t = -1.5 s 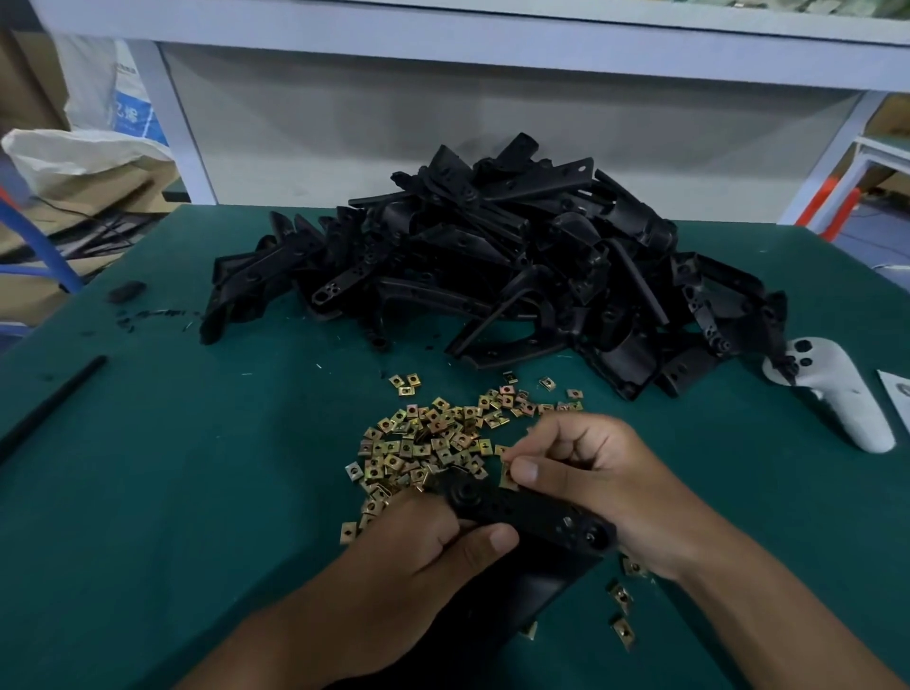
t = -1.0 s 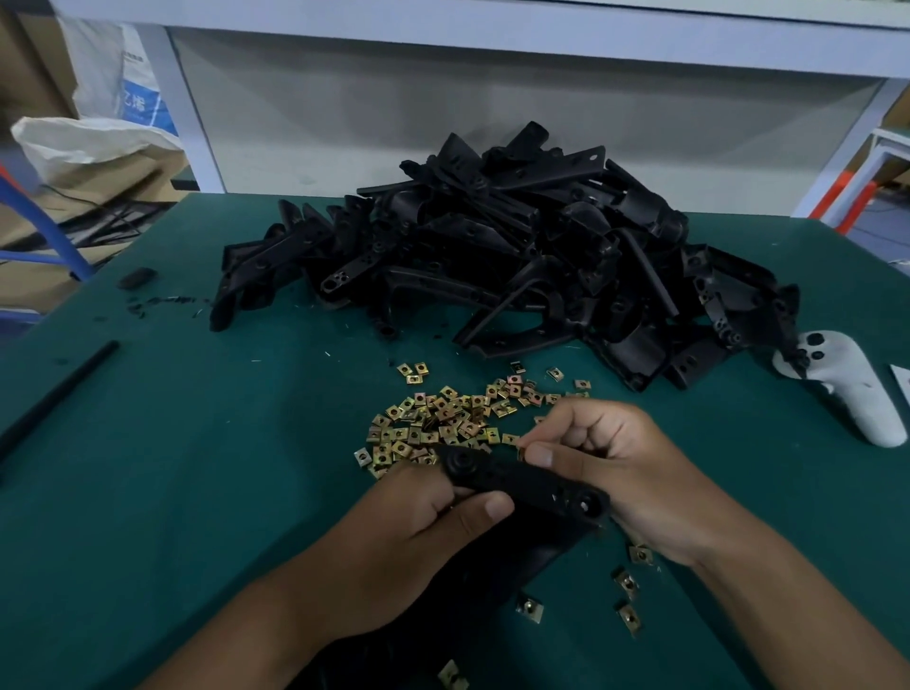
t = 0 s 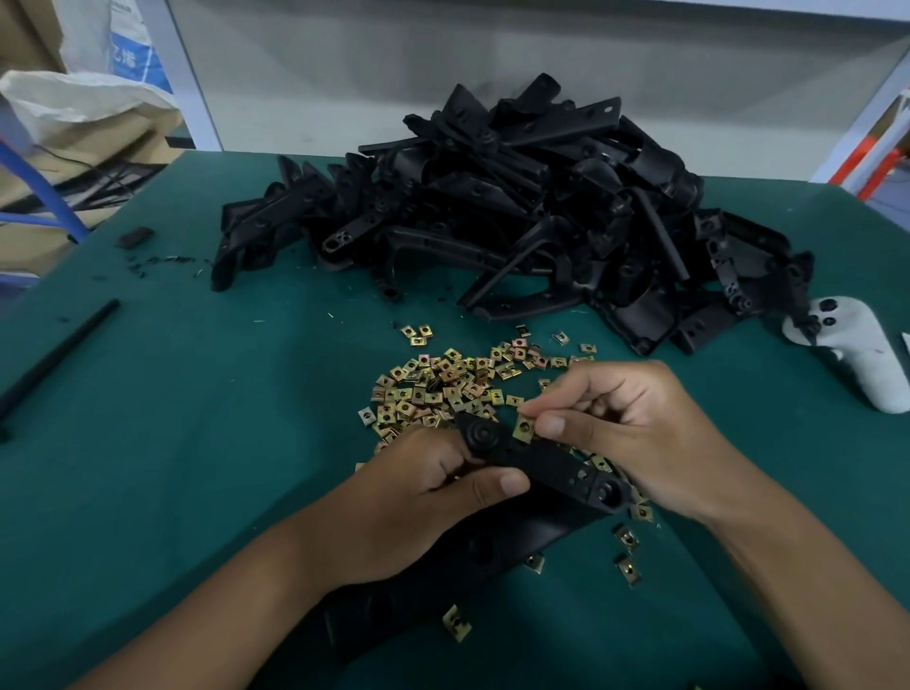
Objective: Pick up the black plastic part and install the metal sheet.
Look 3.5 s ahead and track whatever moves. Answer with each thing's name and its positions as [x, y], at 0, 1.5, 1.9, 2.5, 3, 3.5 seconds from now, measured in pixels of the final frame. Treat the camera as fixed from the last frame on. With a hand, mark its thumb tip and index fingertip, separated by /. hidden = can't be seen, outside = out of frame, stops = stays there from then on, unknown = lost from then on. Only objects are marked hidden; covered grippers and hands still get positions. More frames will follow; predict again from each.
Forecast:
black plastic part: [476, 541] [464, 514] [464, 516] [464, 520] [462, 523] [457, 531]
brass metal clip: [523, 428] [470, 423] [470, 421] [473, 425] [477, 429] [484, 437]
brass metal clip: hidden [553, 369] [553, 371] [543, 376] [533, 412] [548, 435]
left hand: [531, 464]/[557, 461] [523, 452]/[539, 433] [521, 450]/[541, 437] [523, 453]/[541, 434] [524, 458]/[541, 437] [528, 468]/[549, 451]
right hand: [534, 419]/[520, 415] [556, 367]/[536, 348] [557, 361]/[553, 362] [554, 379]/[537, 363] [534, 410]/[530, 402] [536, 437]/[553, 424]

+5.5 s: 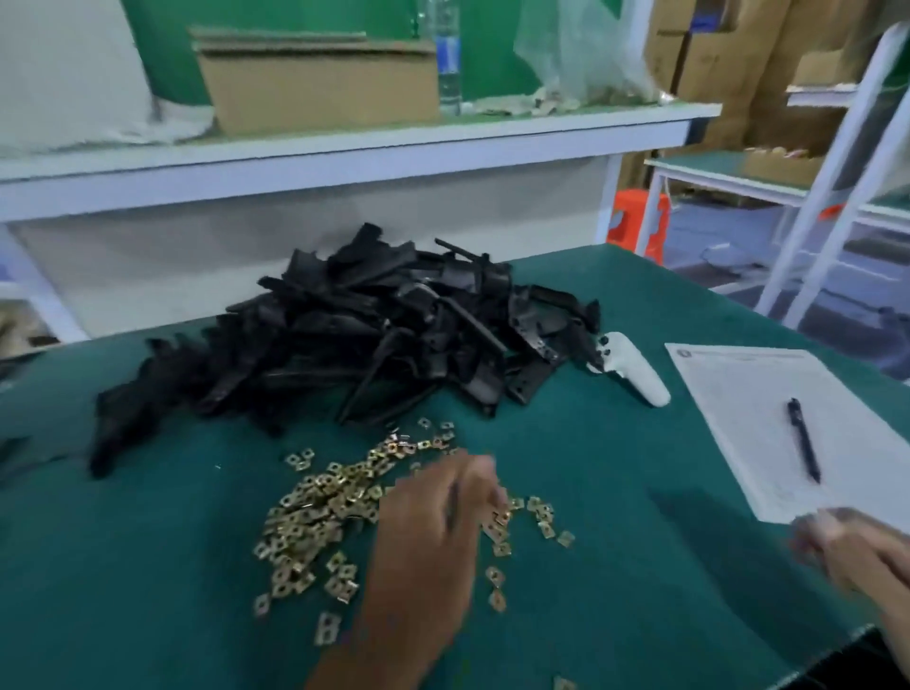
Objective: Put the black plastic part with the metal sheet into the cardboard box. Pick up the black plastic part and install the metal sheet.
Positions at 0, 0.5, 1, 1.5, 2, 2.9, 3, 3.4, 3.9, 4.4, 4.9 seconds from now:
black plastic part: [481, 384] [478, 383] [490, 319] [367, 517] [328, 539] [370, 577] [368, 578] [363, 577] [359, 572] [318, 541] [333, 542]
brass metal clip: hidden hidden hidden hidden hidden [361, 478] [360, 484] [361, 488] [356, 499] [275, 466] [299, 467]
left hand: [480, 459]/[503, 505] [242, 478]/[279, 521] [233, 482]/[276, 516] [313, 519]/[344, 509] [335, 474]/[337, 479] [373, 514]/[385, 521] [377, 514]/[386, 520] [374, 523]/[369, 524] [364, 517]/[347, 504] [294, 465]/[282, 465] [313, 468]/[306, 460]
right hand: [748, 556]/[792, 612] [469, 405]/[481, 370] [570, 283]/[556, 281] [379, 423]/[377, 437] [391, 512]/[393, 499] [363, 474]/[359, 469] [362, 481]/[358, 476] [364, 470]/[362, 485] [368, 463]/[352, 491] [409, 503]/[410, 486] [394, 484]/[403, 484]

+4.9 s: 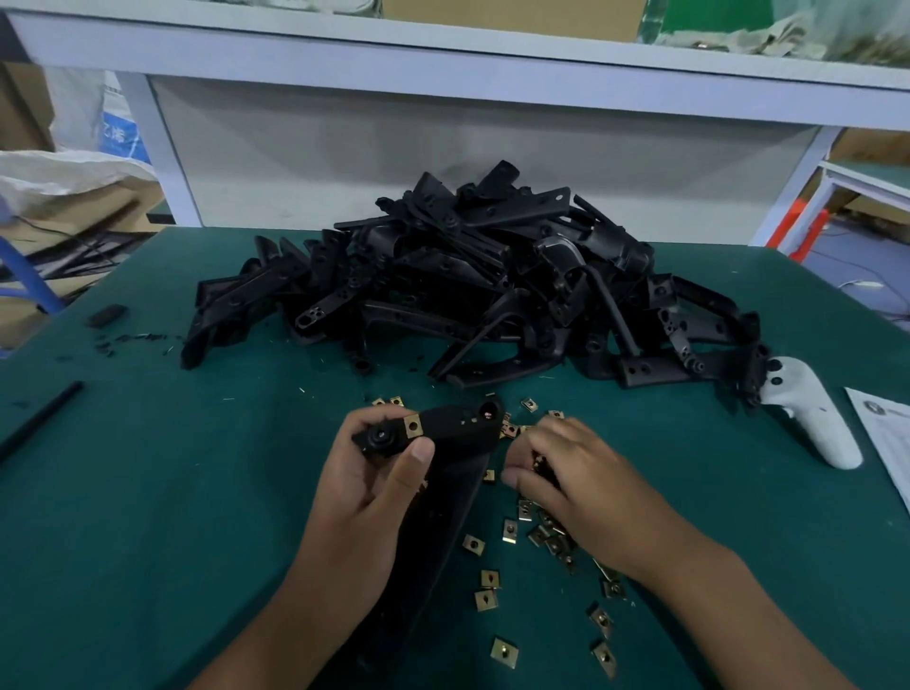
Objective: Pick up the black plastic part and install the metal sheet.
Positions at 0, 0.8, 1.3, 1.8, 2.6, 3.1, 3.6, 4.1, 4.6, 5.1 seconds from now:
black plastic part: [434, 526] [448, 598] [447, 592] [428, 582] [438, 586] [446, 595] [444, 590] [441, 583] [429, 583] [465, 556]
brass metal clip: [412, 425] [453, 490] [452, 491] [432, 469] [439, 476] [454, 490] [449, 485] [444, 475] [435, 471] [451, 456]
brass metal clip: [537, 460] [497, 454] [500, 467] [483, 480] [481, 473] [498, 446] [497, 456] [496, 459] [488, 469] [515, 446]
left hand: [431, 433]/[419, 419] [498, 521]/[497, 492] [498, 524]/[494, 499] [477, 494]/[480, 465] [479, 501]/[481, 480] [497, 521]/[480, 523] [489, 515]/[489, 483] [488, 506]/[487, 477] [481, 498]/[481, 462] [482, 480]/[458, 458]
right hand: [502, 472]/[508, 474] [505, 446]/[488, 437] [506, 461]/[488, 455] [493, 479]/[481, 475] [492, 477]/[476, 455] [502, 450]/[493, 442] [504, 445]/[490, 438] [505, 445]/[482, 444] [512, 445]/[478, 450] [517, 467]/[501, 434]

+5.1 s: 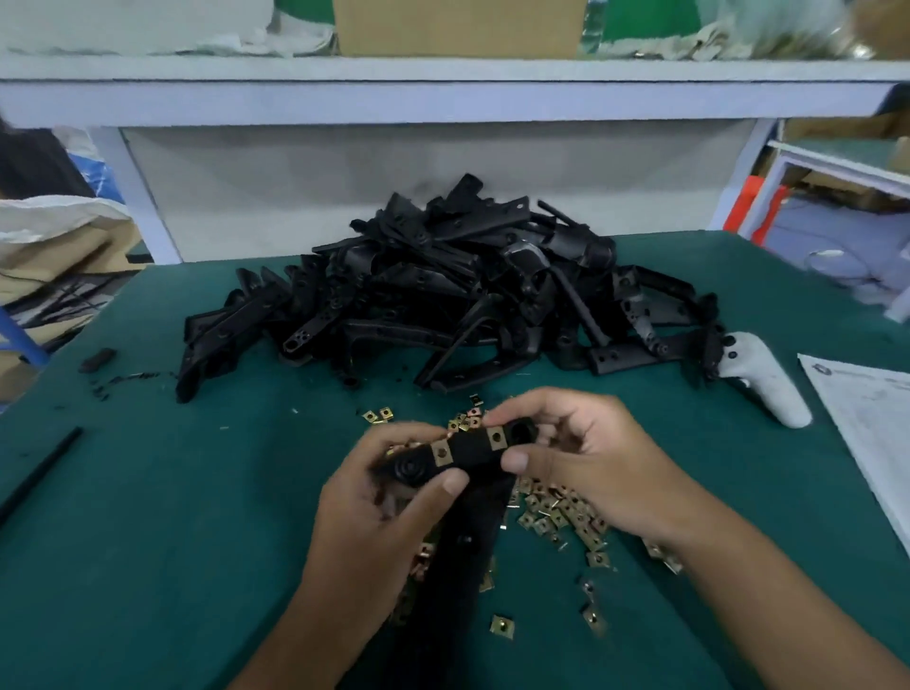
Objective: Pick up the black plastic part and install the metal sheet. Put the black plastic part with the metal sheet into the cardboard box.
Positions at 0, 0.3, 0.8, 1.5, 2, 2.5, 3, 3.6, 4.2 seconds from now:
black plastic part: [462, 541] outside outside hidden hidden hidden hidden hidden hidden
brass metal clip: [442, 452] [840, 570] hidden hidden hidden hidden hidden hidden hidden
brass metal clip: [498, 438] outside hidden hidden hidden hidden hidden hidden hidden
black plastic part: [481, 374] [481, 374] [481, 374] [481, 374] [481, 364] [559, 326] [355, 458] [417, 491] [427, 495]
left hand: [471, 471]/[448, 454] [876, 644]/[820, 550] outside [350, 430]/[356, 424] [345, 419]/[381, 415] [344, 417]/[393, 425] [347, 407]/[369, 416] [404, 431]/[386, 499] [420, 441]/[432, 455]
right hand: [501, 456]/[485, 429] outside outside [581, 591]/[596, 439] [470, 407]/[476, 355] [572, 326]/[560, 322] [459, 473]/[451, 419] [463, 479]/[460, 460] [499, 417]/[483, 396]

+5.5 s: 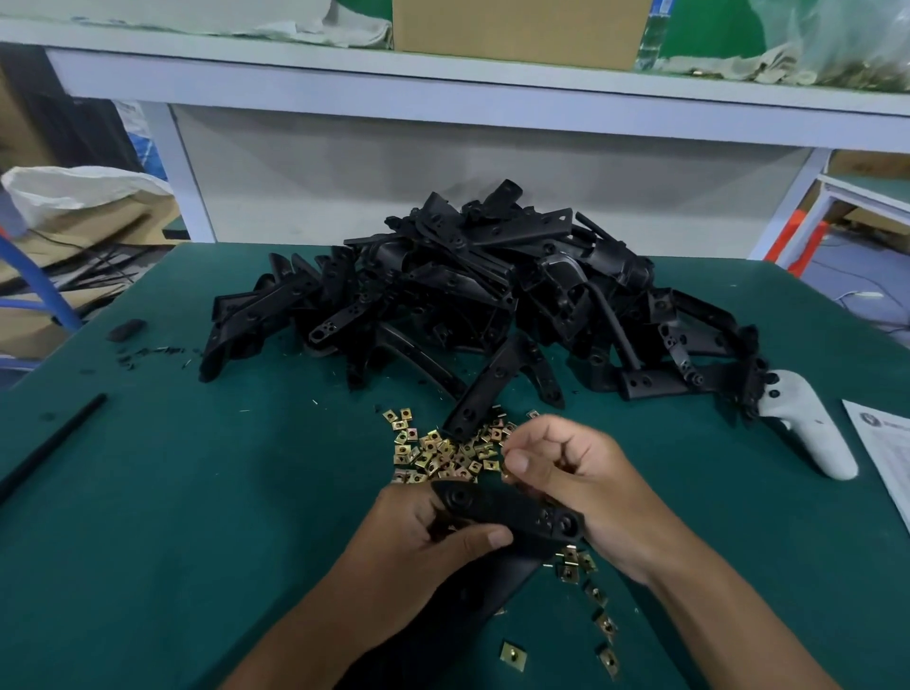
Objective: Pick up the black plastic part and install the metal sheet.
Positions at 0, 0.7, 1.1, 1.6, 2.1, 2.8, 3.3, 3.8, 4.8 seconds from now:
black plastic part: [481, 586] [474, 600] [472, 584] [415, 511] [443, 545] [446, 558] [450, 578] [450, 578] [453, 569]
brass metal clip: [506, 458] [502, 493] [486, 488] [383, 413] [427, 445] [442, 459] [459, 477] [465, 477] [450, 461]
brass metal clip: hidden hidden hidden hidden hidden [535, 417] [509, 457] [513, 465] [505, 452]
left hand: [514, 534]/[518, 527] [512, 534]/[510, 547] [498, 517]/[479, 493] [404, 423]/[398, 417] [461, 474]/[449, 429] [477, 485]/[460, 449] [493, 504]/[500, 475] [495, 506]/[497, 474] [473, 484]/[459, 441]
right hand: [507, 457]/[501, 453] [498, 481]/[492, 479] [527, 437]/[483, 468] [489, 490]/[480, 457] [530, 430]/[514, 432] [536, 430]/[518, 402] [512, 448]/[509, 453] [510, 460]/[522, 474] [502, 481]/[496, 443]

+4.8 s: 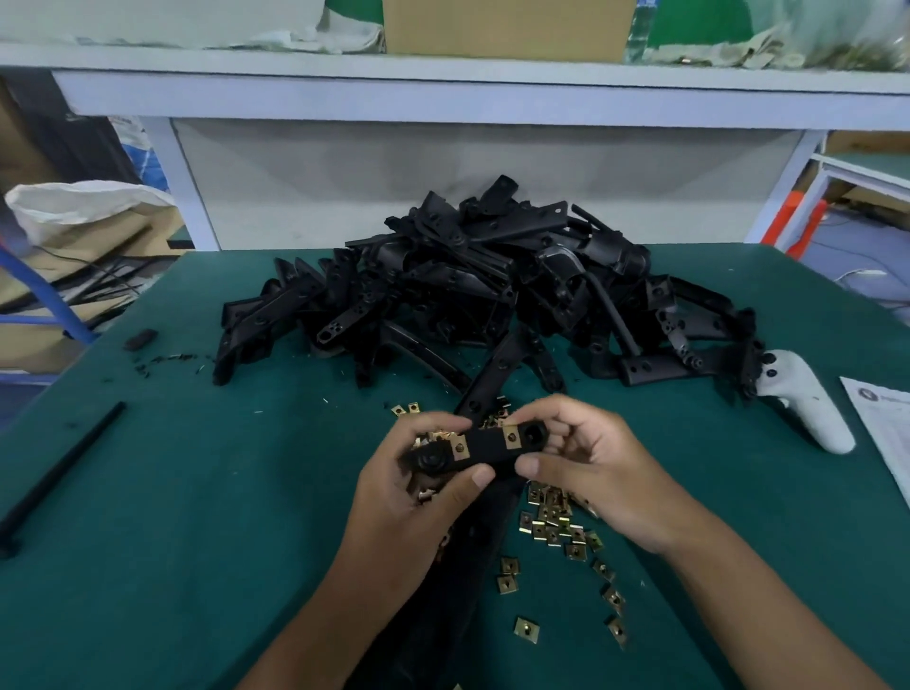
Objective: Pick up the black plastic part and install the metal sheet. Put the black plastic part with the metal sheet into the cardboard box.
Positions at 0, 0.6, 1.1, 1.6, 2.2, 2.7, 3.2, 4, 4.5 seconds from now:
black plastic part: [466, 548] outside hidden hidden hidden hidden hidden hidden hidden
brass metal clip: [459, 447] outside hidden hidden hidden hidden hidden hidden hidden
brass metal clip: [512, 437] outside hidden hidden hidden hidden hidden hidden hidden
black plastic part: [496, 370] [496, 370] [496, 370] [496, 370] [494, 362] [363, 439] [366, 474] [448, 473] [488, 512]
left hand: [483, 468]/[467, 428] outside outside [408, 408]/[438, 428] [370, 395]/[399, 417] [334, 385]/[379, 394] [373, 392]/[415, 381] [444, 432]/[483, 442] [488, 475]/[502, 455]
right hand: [510, 465]/[503, 428] outside unknown

